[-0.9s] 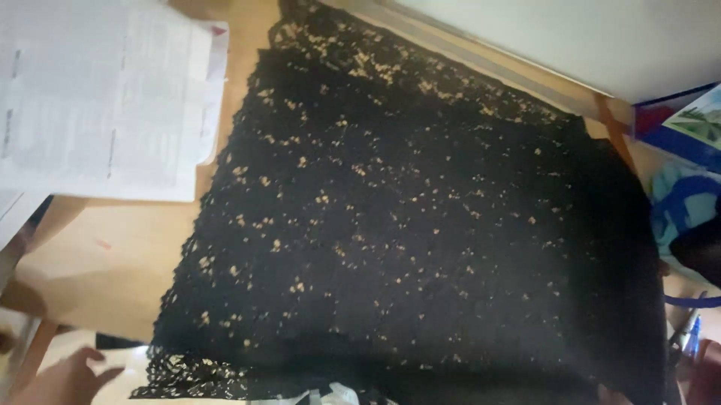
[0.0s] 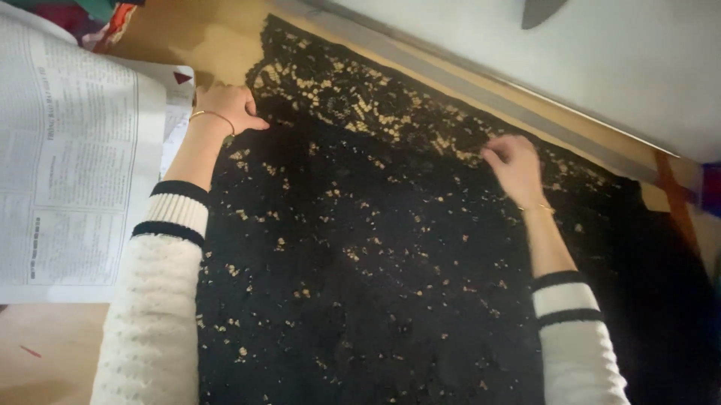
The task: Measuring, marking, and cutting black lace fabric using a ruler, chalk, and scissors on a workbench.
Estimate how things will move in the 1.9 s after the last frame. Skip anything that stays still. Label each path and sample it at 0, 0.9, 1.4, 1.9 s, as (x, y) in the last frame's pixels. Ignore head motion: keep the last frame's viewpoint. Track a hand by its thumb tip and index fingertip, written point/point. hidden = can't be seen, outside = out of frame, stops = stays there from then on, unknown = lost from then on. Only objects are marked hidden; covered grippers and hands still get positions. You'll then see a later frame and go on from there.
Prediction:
black lace fabric: (406, 253) (402, 250) (403, 270) (408, 274)
left hand: (267, 127)/(254, 117) (253, 110)/(243, 93) (272, 126)/(259, 108) (271, 122)/(263, 121)
right hand: (470, 147)/(474, 142) (399, 143)/(405, 124) (503, 155)/(513, 152) (580, 204)/(585, 202)

